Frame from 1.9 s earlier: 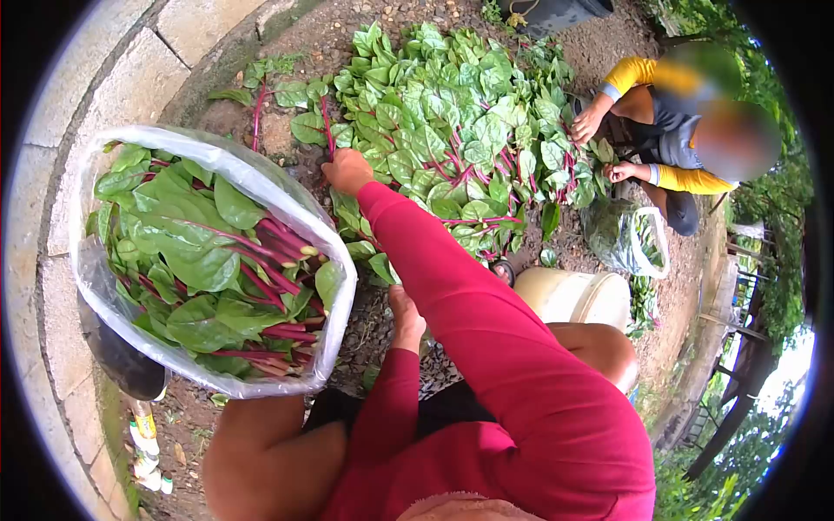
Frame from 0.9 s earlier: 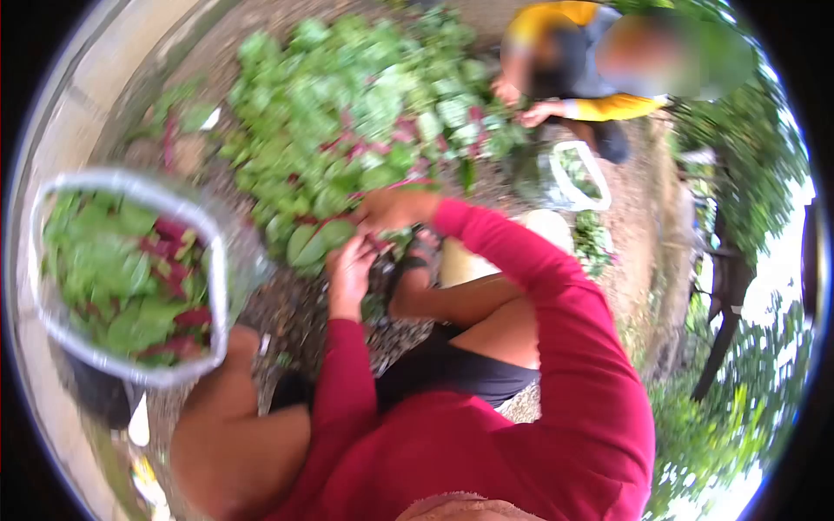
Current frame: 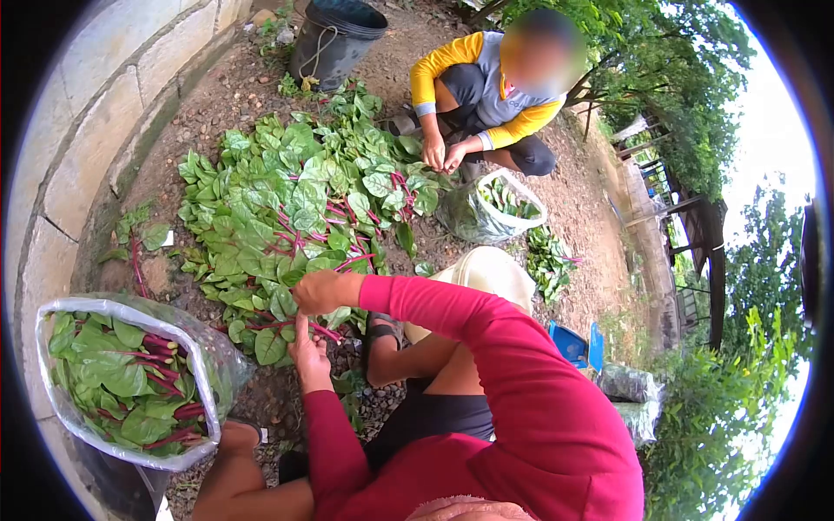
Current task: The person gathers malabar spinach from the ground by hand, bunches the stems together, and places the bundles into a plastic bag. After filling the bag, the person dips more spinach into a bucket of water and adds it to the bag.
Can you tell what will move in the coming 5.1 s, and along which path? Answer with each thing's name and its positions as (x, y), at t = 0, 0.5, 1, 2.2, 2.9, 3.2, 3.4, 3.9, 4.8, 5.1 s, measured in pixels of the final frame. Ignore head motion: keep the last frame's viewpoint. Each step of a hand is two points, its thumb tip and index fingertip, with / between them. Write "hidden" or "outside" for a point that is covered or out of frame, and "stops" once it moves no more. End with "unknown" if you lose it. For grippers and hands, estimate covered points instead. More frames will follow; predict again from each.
bunch of malabar spinach: (276, 331) (273, 335) (257, 335) (303, 336) (308, 328) (308, 334) (311, 342) (308, 343) (297, 338) (301, 333)
left hand: (301, 313)/(305, 319) (310, 318)/(309, 325) (297, 340)/(298, 345) (337, 324)/(336, 334) (340, 305)/(342, 312) (342, 312)/(341, 315) (340, 321)/(337, 316) (299, 349)/(323, 318) (324, 329)/(314, 326) (329, 325)/(317, 321)
right hand: (304, 317)/(310, 306) (295, 322)/(298, 313) (180, 289)/(178, 287) (366, 255)/(361, 252) (356, 260)/(350, 257) (362, 298)/(351, 292) (364, 326)/(355, 318) (365, 328)/(356, 319) (303, 244)/(295, 242) (321, 247)/(317, 244)

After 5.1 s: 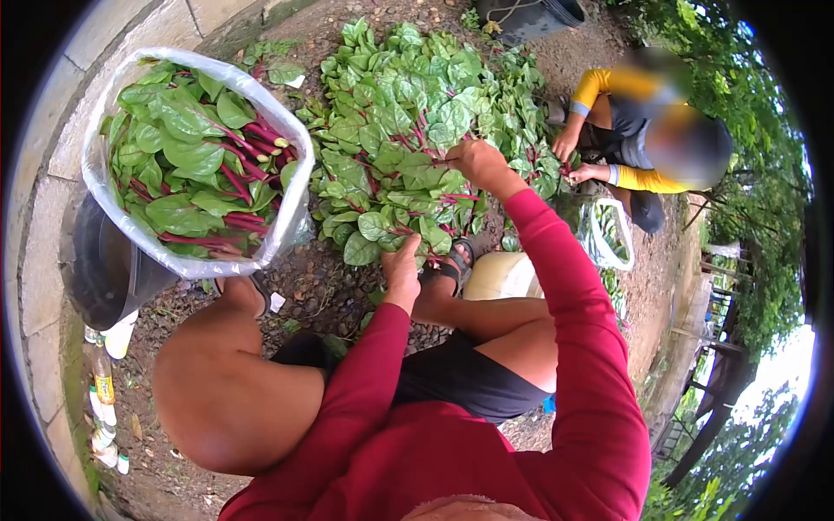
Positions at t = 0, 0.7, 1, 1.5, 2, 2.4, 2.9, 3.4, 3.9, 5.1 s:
bunch of malabar spinach: (384, 228) (393, 232) (388, 229) (366, 211) (381, 210) (374, 212) (382, 216) (376, 231) (383, 230) (374, 233)
left hand: (418, 235)/(406, 226) (424, 234)/(424, 227) (419, 228)/(416, 227) (398, 216)/(383, 205) (409, 220)/(395, 206) (405, 224)/(391, 209) (420, 228)/(406, 210) (417, 241)/(406, 227) (414, 242)/(411, 235) (405, 240)/(396, 232)
right hand: (454, 163)/(450, 158) (439, 237)/(436, 229) (431, 256)/(424, 241) (489, 198)/(485, 196) (476, 203)/(471, 197) (467, 205)/(463, 197) (513, 194)/(512, 193) (453, 228)/(450, 226) (422, 268)/(426, 264) (526, 176)/(527, 169)

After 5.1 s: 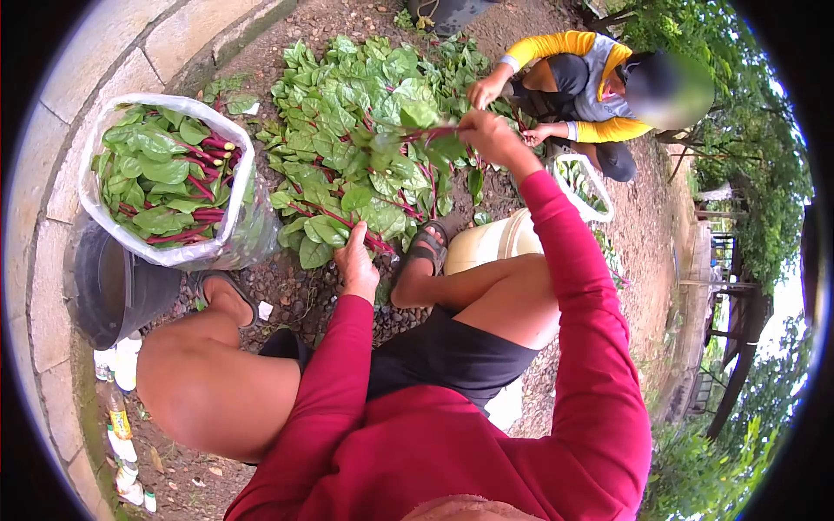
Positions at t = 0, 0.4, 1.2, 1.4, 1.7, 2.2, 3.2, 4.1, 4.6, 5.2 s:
bunch of malabar spinach: (334, 221) (333, 221) (339, 215) (337, 214) (336, 215) (334, 214) (338, 215) (352, 202) (356, 192) (347, 188)
left hand: (362, 221)/(356, 218) (367, 225)/(357, 218) (378, 225)/(376, 218) (370, 225)/(372, 220) (376, 219)/(377, 222) (370, 226)/(360, 217) (371, 216)/(371, 216) (398, 223)/(393, 214) (391, 220)/(389, 212) (396, 211)/(391, 197)
right hand: (461, 138)/(462, 133) (450, 148)/(452, 139) (386, 228)/(393, 216) (389, 230)/(394, 220) (387, 238)/(391, 230) (423, 162)/(418, 155) (390, 239)/(379, 227) (372, 179)/(368, 172) (415, 238)/(404, 233) (406, 202)/(393, 191)

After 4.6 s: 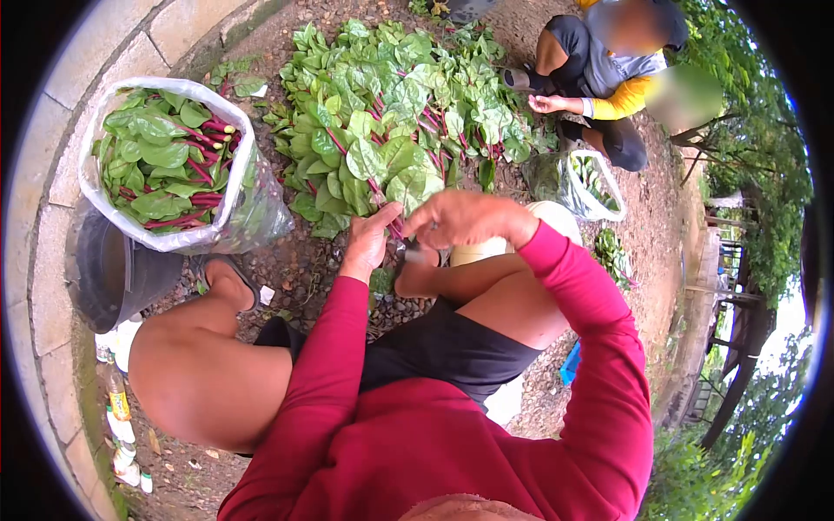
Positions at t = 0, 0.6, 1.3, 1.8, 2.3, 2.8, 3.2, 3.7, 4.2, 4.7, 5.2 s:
bunch of malabar spinach: (362, 178) (351, 174) (349, 175) (322, 166) (342, 192) (340, 193) (336, 188) (336, 183) (337, 193) stops
left hand: (397, 208)/(395, 200) (402, 199)/(398, 184) (380, 187)/(373, 179) (350, 184)/(340, 170) (370, 208)/(361, 201) (369, 205)/(358, 199) (365, 198)/(353, 190) (363, 192)/(356, 186) (364, 204)/(367, 203) (366, 201)/(358, 197) (365, 201)/(358, 197)
right hand: (420, 229)/(409, 223) (413, 190)/(400, 178) (410, 223)/(408, 214) (400, 236)/(394, 228) (413, 142)/(410, 141) (391, 140)/(389, 132) (372, 137)/(376, 131) (380, 126)/(381, 130) (392, 216)/(400, 216) (393, 136)/(394, 133) (393, 135)/(392, 126)

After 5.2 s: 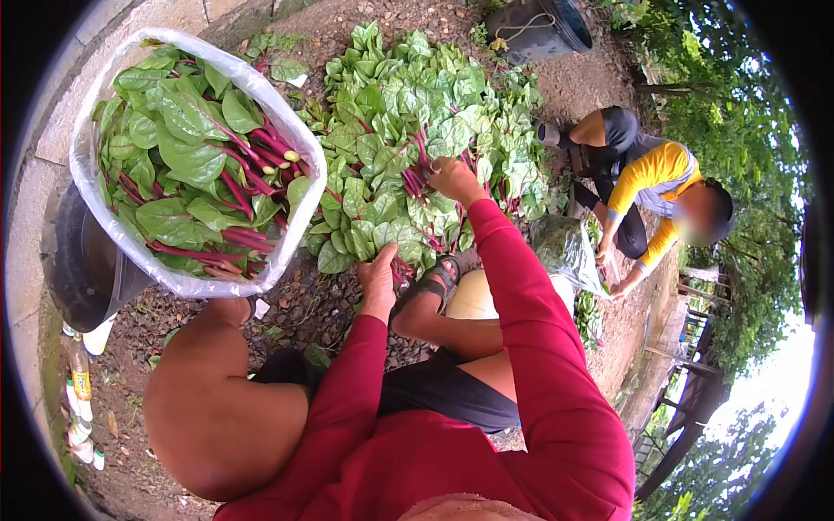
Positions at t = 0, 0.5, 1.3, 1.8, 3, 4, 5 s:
right hand: (433, 177)/(433, 166) (467, 174)/(465, 167) (416, 273)/(414, 265) (438, 180)/(435, 174) (416, 275)/(407, 264) (407, 192)/(416, 184) (408, 272)/(406, 264)

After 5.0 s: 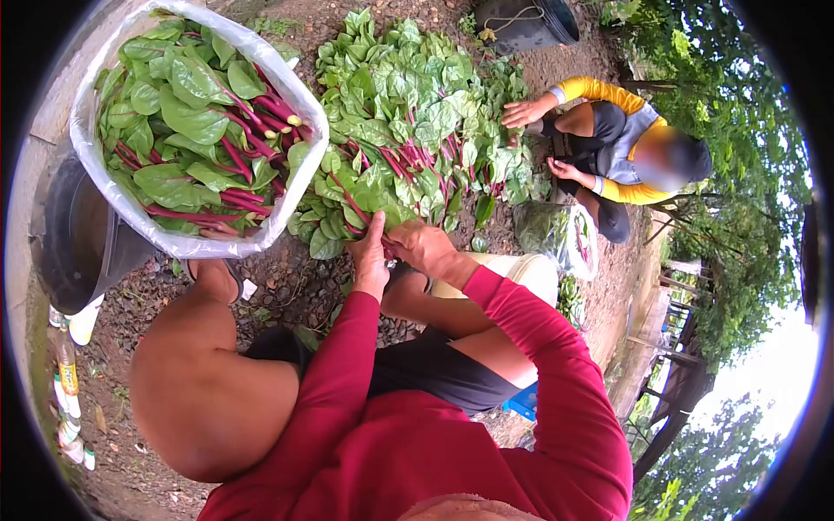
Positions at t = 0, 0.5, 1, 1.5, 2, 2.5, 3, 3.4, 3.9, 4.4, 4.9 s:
bunch of malabar spinach: (352, 208) (355, 211) (358, 209) (359, 205) (357, 207) (352, 210) (352, 202) (357, 199) (385, 177) (609, 259) (552, 347)
left hand: (382, 217)/(371, 214) (378, 221)/(363, 211) (380, 220)/(369, 213) (381, 218)/(367, 210) (387, 221)/(375, 213) (383, 223)/(364, 215) (366, 217)/(358, 225) (370, 223)/(366, 220) (434, 227)/(421, 204) (497, 203)/(486, 167) (411, 192)/(413, 146)
right hand: (397, 248)/(395, 239) (414, 161)/(416, 155) (405, 161)/(410, 157) (414, 143)/(414, 141) (443, 176)/(440, 166) (402, 233)/(396, 223) (380, 249)/(397, 213) (386, 234)/(397, 208) (450, 206)/(460, 191) (628, 292)/(637, 280) (578, 343)/(579, 339)

